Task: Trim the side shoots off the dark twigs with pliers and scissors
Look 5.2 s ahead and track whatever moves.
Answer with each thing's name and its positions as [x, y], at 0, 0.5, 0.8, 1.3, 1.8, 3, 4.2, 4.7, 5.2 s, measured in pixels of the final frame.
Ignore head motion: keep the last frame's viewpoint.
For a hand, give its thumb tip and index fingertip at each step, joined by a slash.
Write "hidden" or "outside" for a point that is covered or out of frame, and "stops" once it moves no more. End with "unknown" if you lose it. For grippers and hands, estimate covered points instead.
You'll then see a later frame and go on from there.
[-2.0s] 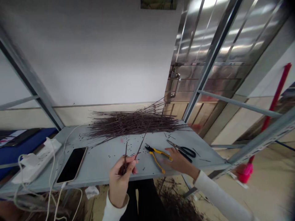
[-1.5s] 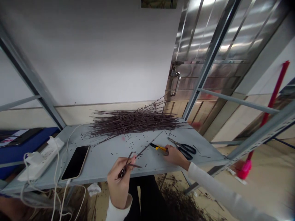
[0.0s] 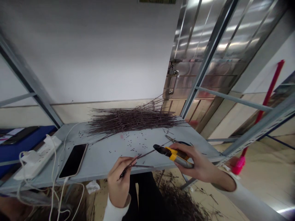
yellow-handled cutting pliers: [171, 155] [172, 160] [170, 158] [164, 147] [164, 174] [167, 154] [194, 160] [168, 158] [167, 162]
small bunch of dark twigs: [126, 169] [128, 171] [129, 171] [134, 170] [127, 164] [134, 173] [132, 171] [132, 174] [132, 174]
left hand: [129, 163]/[138, 162] [130, 166]/[140, 163] [130, 166]/[142, 165] [143, 166]/[145, 167] [134, 160]/[138, 163] [143, 168]/[148, 173] [142, 167]/[147, 174] [143, 170]/[148, 178] [145, 171]/[150, 180]
right hand: [176, 163]/[168, 152] [178, 170]/[166, 151] [175, 169]/[166, 159] [167, 152]/[167, 143] [177, 195]/[164, 188] [168, 161]/[166, 152] [184, 165]/[184, 159] [168, 166]/[166, 154] [166, 169]/[167, 165]

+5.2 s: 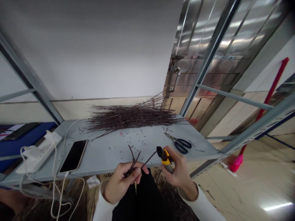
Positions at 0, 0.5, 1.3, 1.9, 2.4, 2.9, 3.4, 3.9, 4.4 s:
yellow-handled cutting pliers: [165, 158] [171, 152] [177, 146] [153, 141] [156, 143] stops
small bunch of dark twigs: [130, 169] [129, 169] [126, 166] [125, 164] [130, 164] [130, 167] [130, 167] [128, 163] [129, 143]
left hand: [143, 167]/[148, 175] [141, 167]/[146, 175] [137, 166]/[140, 174] [134, 168]/[132, 174] [139, 168]/[139, 175] [140, 171]/[140, 179] [140, 171]/[141, 178] [139, 164]/[139, 169] [142, 128]/[144, 127]

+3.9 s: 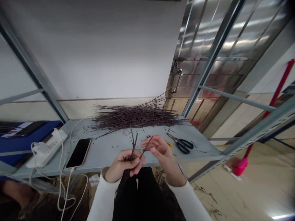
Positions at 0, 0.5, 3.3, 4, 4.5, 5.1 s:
small bunch of dark twigs: [132, 158] [133, 141] [139, 157] [135, 159] [135, 157] [130, 153]
left hand: [142, 159]/[142, 164] [145, 126]/[147, 125] [136, 166]/[133, 163] [130, 160]/[129, 164] [129, 156]/[127, 156] [134, 146]/[138, 152]
right hand: [151, 150]/[149, 143] [122, 168]/[121, 168] [138, 171]/[131, 174] [143, 165]/[141, 171] [187, 147]/[185, 145] [183, 149]/[182, 145]

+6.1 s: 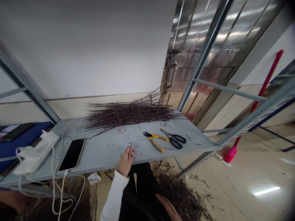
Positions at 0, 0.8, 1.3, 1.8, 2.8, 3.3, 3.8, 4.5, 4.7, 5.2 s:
dark-handled scissors: [174, 139] [174, 139] [174, 139] [174, 139] [174, 139] [173, 139] [165, 138] [147, 135] [147, 137] [152, 168]
small bunch of dark twigs: [130, 153] [138, 160] [132, 158] [135, 157] [142, 150] [141, 150] [139, 151] [137, 154] [137, 158] [135, 172]
left hand: [133, 147]/[134, 153] [127, 152]/[124, 135] [128, 165]/[122, 152] [129, 167]/[128, 162] [135, 138]/[137, 139] [134, 138]/[136, 141] [134, 139]/[135, 140] [134, 137]/[135, 139] [135, 138]/[136, 139] [136, 139]/[136, 139]

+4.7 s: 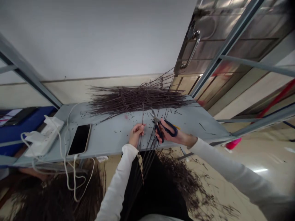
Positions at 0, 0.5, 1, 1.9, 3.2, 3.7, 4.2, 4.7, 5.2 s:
dark-handled scissors: [161, 126] [167, 160] [160, 193] [150, 124] [163, 129] [174, 140] [171, 141] [178, 125] [167, 117]
small bunch of dark twigs: [147, 147] [144, 160] [144, 155] [147, 141] [148, 141] [151, 143] [151, 142] [150, 139] [150, 140]
left hand: [144, 126]/[145, 127] [145, 127]/[145, 128] [144, 127]/[144, 127] [142, 127]/[143, 129] [141, 125]/[142, 128] [151, 133]/[149, 128] [153, 134]/[151, 129] [149, 131]/[149, 131] [148, 131]/[146, 132]
right hand: [161, 121]/[157, 135] [173, 150]/[159, 165] [165, 178]/[156, 208] [149, 119]/[143, 133] [155, 126]/[159, 134] [168, 136]/[168, 144] [167, 138]/[164, 144] [180, 122]/[168, 129] [167, 112]/[161, 128]

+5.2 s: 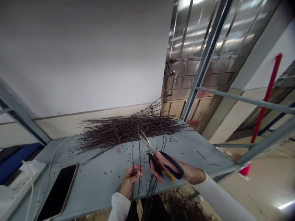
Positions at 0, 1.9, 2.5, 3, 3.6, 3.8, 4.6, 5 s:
dark-handled scissors: [158, 158] hidden [166, 160] [162, 161] [159, 160] [153, 160] [155, 174] [158, 178]
small bunch of dark twigs: [145, 183] [146, 184] [145, 181] [144, 182] [144, 183] [144, 184] [141, 176] [142, 178]
left hand: [142, 171]/[140, 172] [145, 172]/[144, 171] [143, 171]/[143, 171] [143, 171]/[141, 174] [143, 172]/[141, 175] [143, 172]/[140, 175] [145, 185]/[143, 189] [147, 190]/[145, 197]

